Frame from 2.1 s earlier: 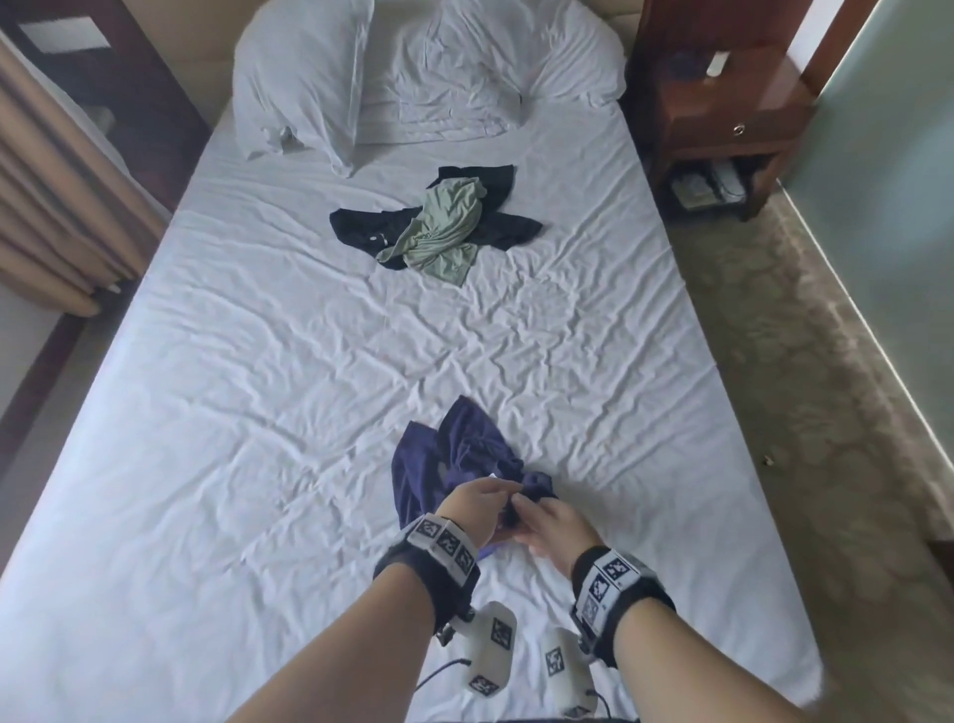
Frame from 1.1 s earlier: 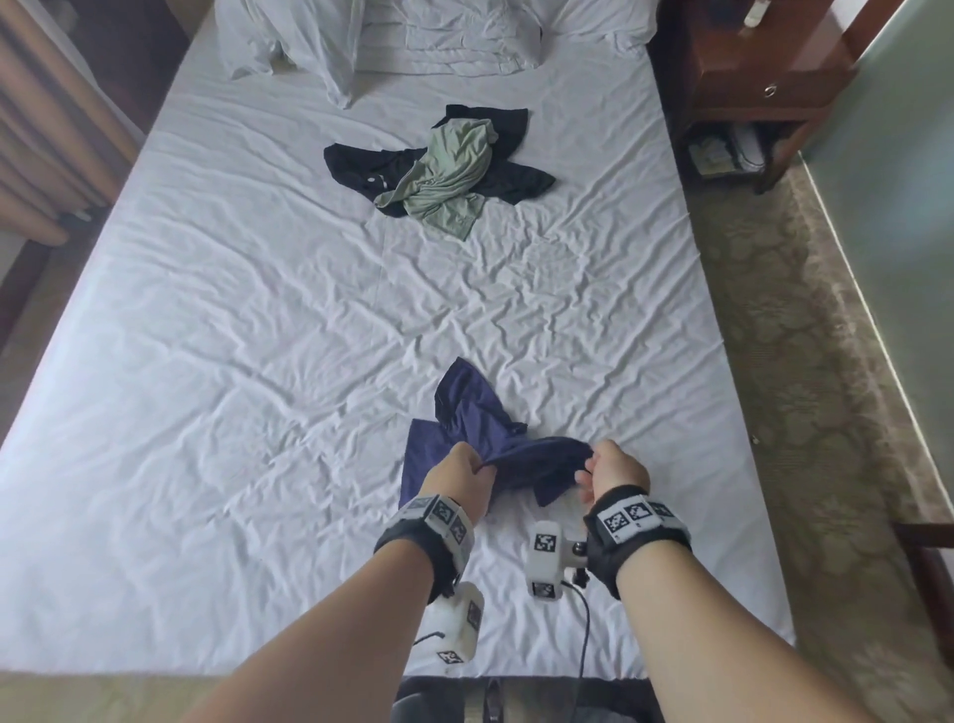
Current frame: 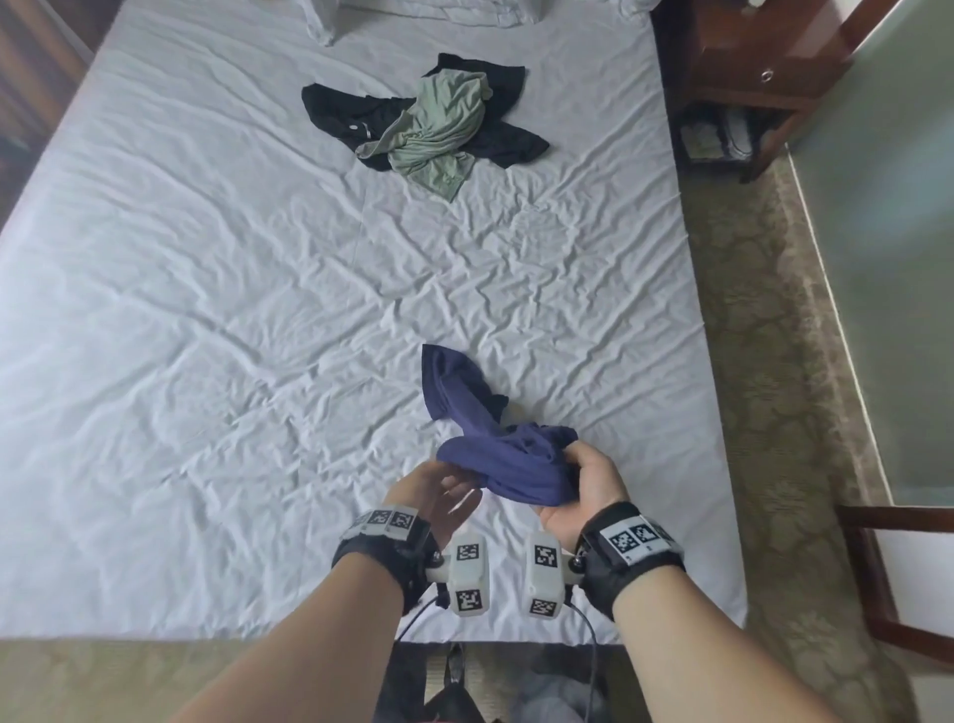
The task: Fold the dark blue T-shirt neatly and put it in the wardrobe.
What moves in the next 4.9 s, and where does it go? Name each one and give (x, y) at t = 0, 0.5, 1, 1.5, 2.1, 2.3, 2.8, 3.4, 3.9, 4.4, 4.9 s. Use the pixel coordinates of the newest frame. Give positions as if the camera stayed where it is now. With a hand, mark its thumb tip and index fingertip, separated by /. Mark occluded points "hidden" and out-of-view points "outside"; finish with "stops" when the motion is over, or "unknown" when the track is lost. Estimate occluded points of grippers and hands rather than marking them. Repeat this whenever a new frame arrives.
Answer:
dark blue T-shirt: (499, 440) (513, 458) (492, 445) (497, 456) (499, 479) (497, 478) (487, 475) (509, 109) (515, 3) (435, 324) (442, 389)
left hand: (465, 462)/(468, 463) (486, 488)/(487, 482) (484, 499)/(511, 493) (475, 506)/(478, 516) (489, 493)/(496, 507) (485, 502)/(494, 506) (430, 477)/(424, 498) outside (187, 31)/(214, 54) (325, 426)/(325, 439) (310, 498)/(303, 518)
right hand: (551, 448)/(528, 438) (564, 467)/(546, 462) (512, 528)/(495, 480) (520, 561)/(534, 550) (545, 573)/(544, 535) (540, 544)/(550, 527) (568, 536)/(565, 537) outside outside (562, 402)/(550, 396) (578, 494)/(565, 495)

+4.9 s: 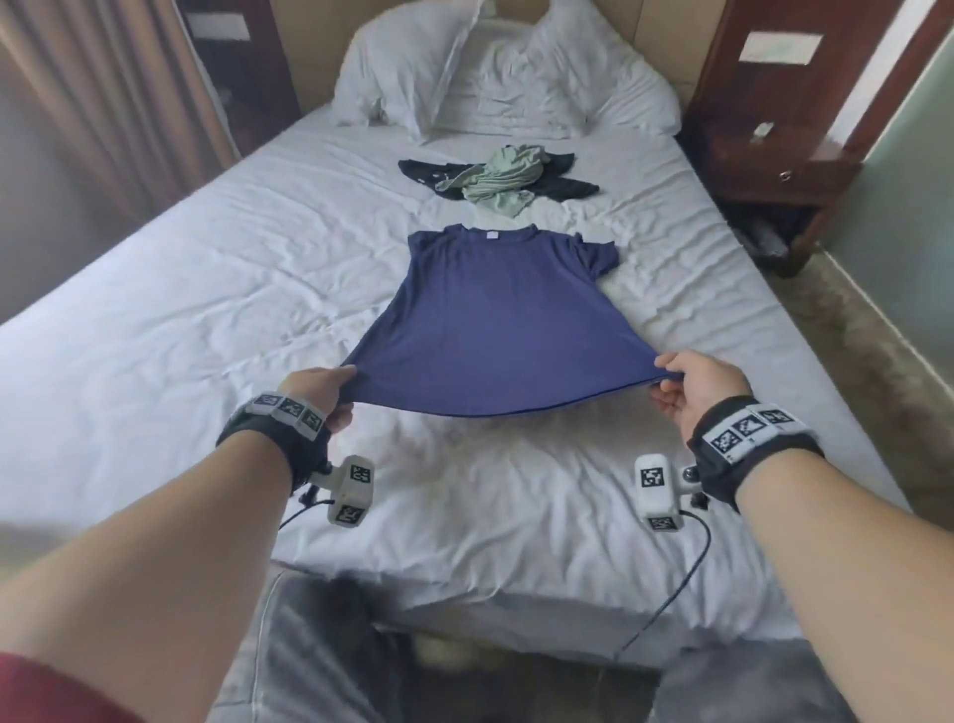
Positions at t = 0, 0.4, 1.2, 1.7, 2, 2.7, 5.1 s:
dark blue T-shirt: (502, 321) (500, 352) (505, 404) (505, 404) (523, 383) (532, 386) (492, 388)
left hand: (354, 374)/(342, 388) (320, 416)/(301, 439) (292, 403)/(291, 426) (480, 268)/(476, 283) (545, 262)/(539, 272) (615, 303)/(592, 282) (440, 274)/(429, 282)
right hand: (669, 375)/(654, 369) (713, 445)/(697, 442) (696, 488)/(698, 486) (661, 346)/(662, 346) (619, 287)/(634, 298) (669, 300)/(674, 302) (428, 309)/(437, 281)

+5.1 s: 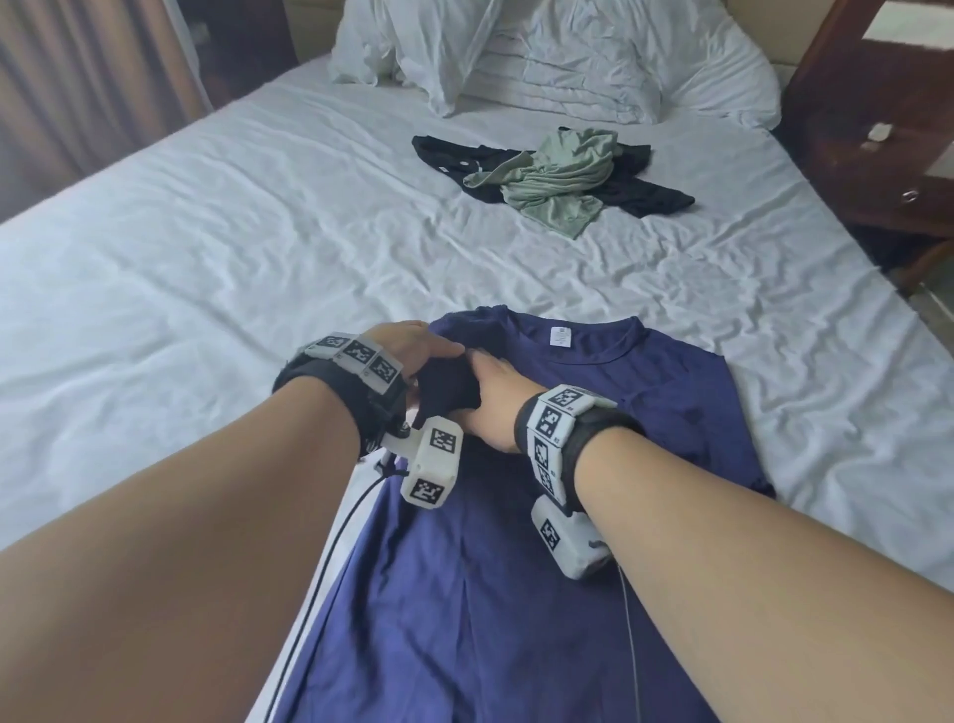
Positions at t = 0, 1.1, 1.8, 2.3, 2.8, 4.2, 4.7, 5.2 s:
dark blue T-shirt: (537, 529) (534, 517) (519, 512) (531, 521) (543, 526) hidden (542, 545) (542, 545)
left hand: (472, 351)/(449, 349) (330, 330)/(316, 346) (310, 373)/(295, 365) (331, 315)/(323, 313) (421, 393)/(399, 411) unknown
right hand: (447, 412)/(463, 353) (399, 399)/(413, 338) (355, 417)/(403, 338) (438, 369)/(428, 370) (477, 361)/(500, 359) unknown

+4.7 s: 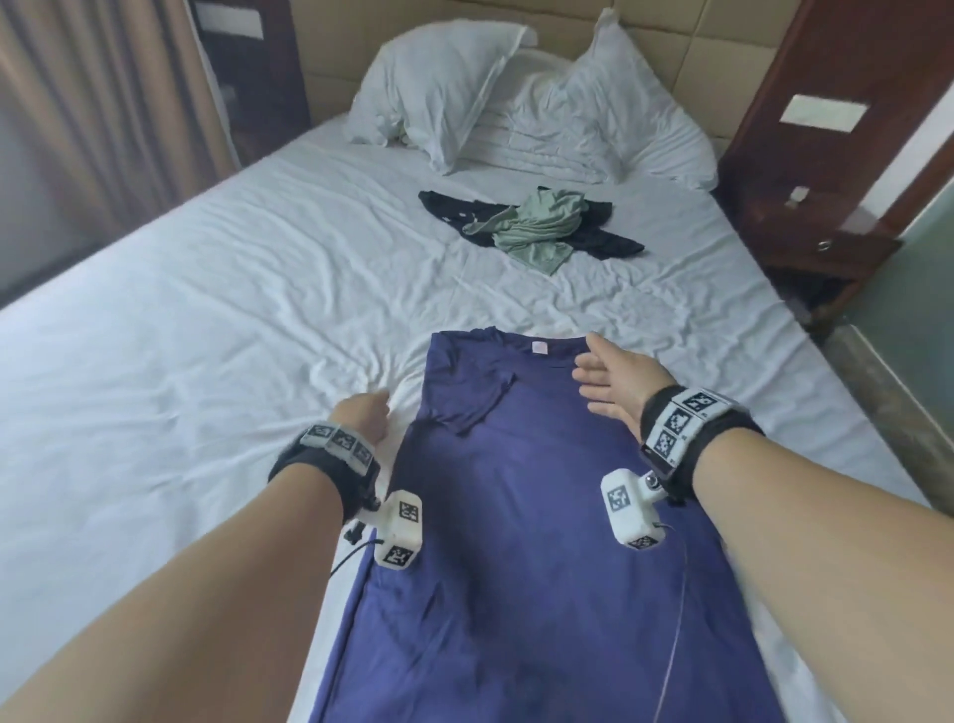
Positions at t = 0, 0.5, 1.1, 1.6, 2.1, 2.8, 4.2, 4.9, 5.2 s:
dark blue T-shirt: (529, 507) (529, 507) (532, 502) (534, 508) (562, 507) (630, 722) (555, 547) (544, 498) (551, 502)
right hand: (588, 341)/(578, 370) (792, 533)/(795, 560) outside outside outside outside (780, 486)/(771, 476) (691, 401)/(684, 402) (687, 428)/(680, 433)

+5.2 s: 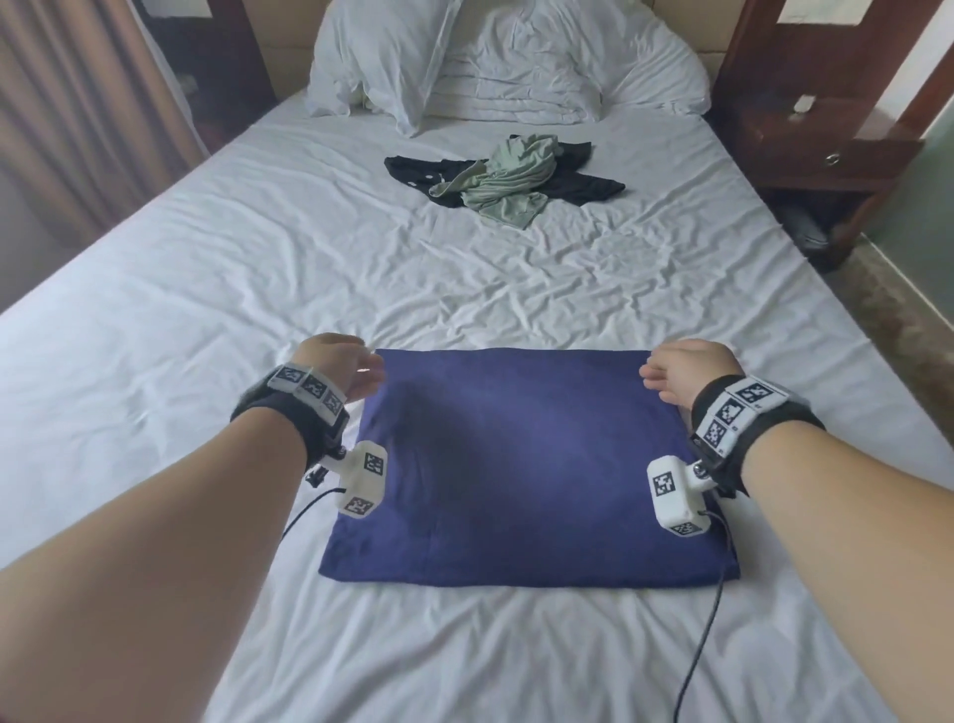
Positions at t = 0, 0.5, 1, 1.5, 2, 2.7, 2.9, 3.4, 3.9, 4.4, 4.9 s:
dark blue T-shirt: (522, 462) (522, 460) (524, 446) (523, 448) (521, 433) (632, 718) outside (563, 612) (559, 563) (569, 558) (559, 553)
left hand: (368, 363)/(367, 347) (376, 562)/(395, 498) (384, 527)/(416, 483) (386, 517)/(420, 483) (369, 496)/(396, 486) (238, 483)/(299, 444) (291, 492)/(335, 464) (372, 431)/(368, 425) (404, 400)/(400, 396) (444, 381)/(437, 392) (619, 505)/(574, 465)
right hand: (655, 373)/(649, 379) (671, 569)/(652, 492) (660, 522)/(643, 482) (681, 529)/(636, 486) (684, 506)/(666, 491) outside outside (779, 484)/(780, 484) (721, 412)/(731, 441) (764, 496)/(775, 527) (758, 614)/(784, 641)

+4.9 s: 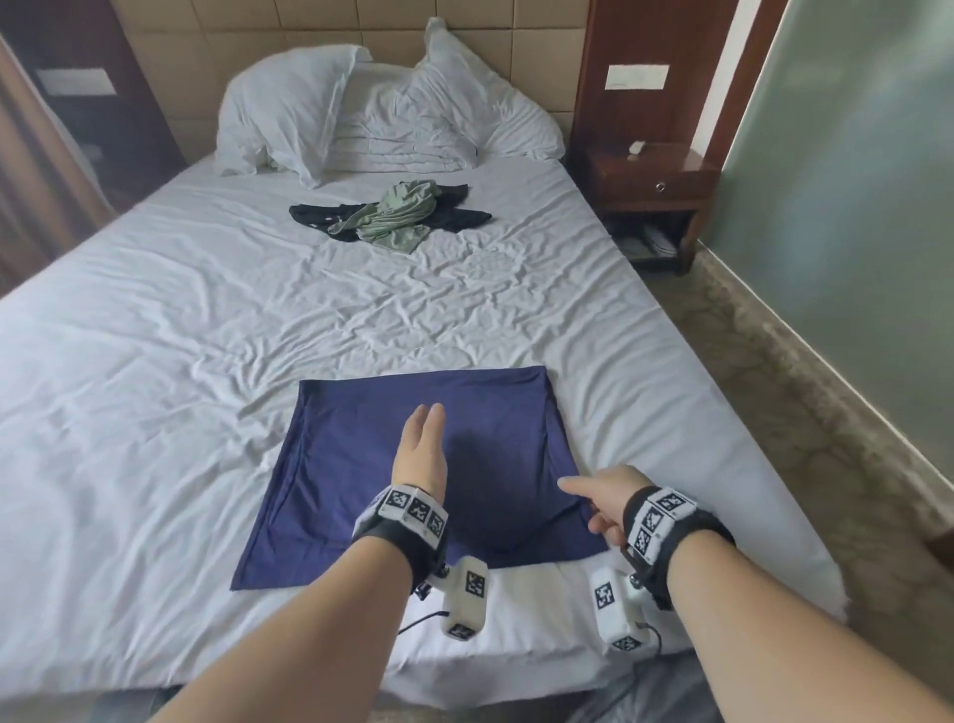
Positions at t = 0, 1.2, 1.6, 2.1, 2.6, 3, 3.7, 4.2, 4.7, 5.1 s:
dark blue T-shirt: (425, 470) (399, 465) (351, 458) (347, 477) (355, 487) (368, 499) (351, 488) (362, 439) (515, 499) (511, 506)
left hand: (439, 406)/(427, 402) (380, 369)/(412, 414) (288, 489)/(284, 520) (254, 506)/(252, 520) (284, 501)/(274, 517) (276, 508)/(276, 521) (279, 517)/(282, 524) (274, 483)/(278, 478) (367, 445)/(373, 435) (397, 457)/(397, 449)
right hand: (563, 484)/(585, 502) (452, 405)/(461, 408) (269, 502)/(282, 507) (365, 473)/(357, 481) (345, 391)/(337, 394) (321, 385)/(316, 374) (319, 371)/(310, 367) (448, 315)/(444, 308) (664, 416)/(679, 416) (616, 435)/(623, 435)

